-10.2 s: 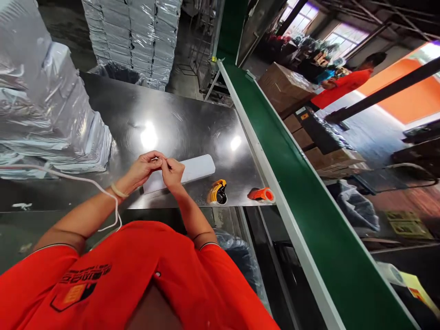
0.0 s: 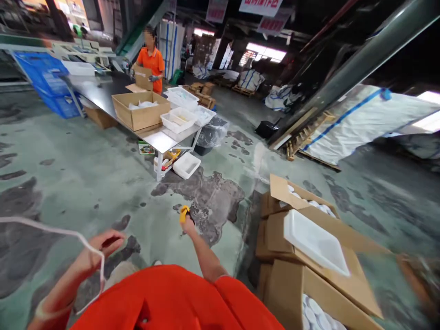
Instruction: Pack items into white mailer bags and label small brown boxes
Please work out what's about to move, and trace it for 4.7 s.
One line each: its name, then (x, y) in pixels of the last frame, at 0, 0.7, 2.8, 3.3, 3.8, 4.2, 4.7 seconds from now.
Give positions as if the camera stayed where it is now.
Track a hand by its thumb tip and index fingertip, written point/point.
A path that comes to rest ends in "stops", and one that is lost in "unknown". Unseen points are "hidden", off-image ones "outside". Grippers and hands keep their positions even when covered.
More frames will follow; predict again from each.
yellow tape dispenser: hidden (158, 151) (169, 136) stops
left hand: (126, 238)/(122, 242) (115, 145)/(113, 153) (134, 110)/(138, 111) unknown

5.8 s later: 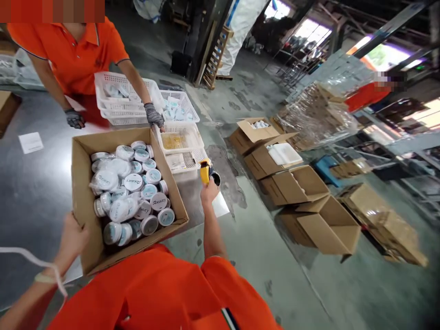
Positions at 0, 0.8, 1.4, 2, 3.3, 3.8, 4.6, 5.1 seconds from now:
yellow tape dispenser: (208, 173) (136, 102) outside stops
open cardboard box of round jars: (128, 197) (133, 199) (137, 198) (140, 197) (128, 195) (135, 196) (133, 195) (131, 197)
left hand: (90, 219)/(84, 214) (92, 219)/(89, 210) (95, 221)/(92, 208) unknown
right hand: (205, 183)/(204, 181) (136, 116)/(139, 116) (140, 146)/(138, 141) (162, 167)/(161, 162) (120, 167)/(121, 170) (58, 159)/(66, 167) (49, 164)/(58, 171) (38, 170)/(54, 175)

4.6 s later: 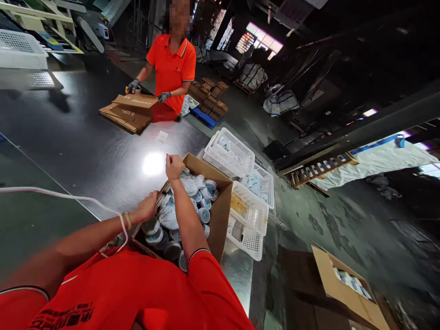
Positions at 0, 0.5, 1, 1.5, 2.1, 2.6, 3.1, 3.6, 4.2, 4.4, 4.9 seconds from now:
right hand: (168, 154)/(166, 160) (167, 156)/(167, 162) (165, 166)/(166, 172) (150, 181)/(161, 190) (149, 185)/(160, 191) (148, 190)/(159, 190) (146, 189)/(158, 190) (147, 184)/(157, 184) (152, 186)/(156, 184) (156, 187)/(159, 187) (158, 189)/(158, 190)

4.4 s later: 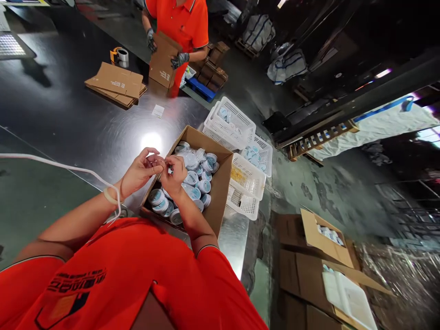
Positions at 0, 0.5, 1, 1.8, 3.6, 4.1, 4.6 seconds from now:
left hand: (164, 169)/(157, 154) (164, 168)/(158, 155) (160, 166)/(156, 155) (167, 174)/(164, 164) (171, 163)/(170, 155) stops
right hand: (159, 159)/(161, 160) (161, 161)/(161, 163) (159, 161)/(159, 164) (223, 165)/(214, 171) (233, 180)/(224, 187) (231, 181)/(224, 186) (226, 180)/(226, 177)

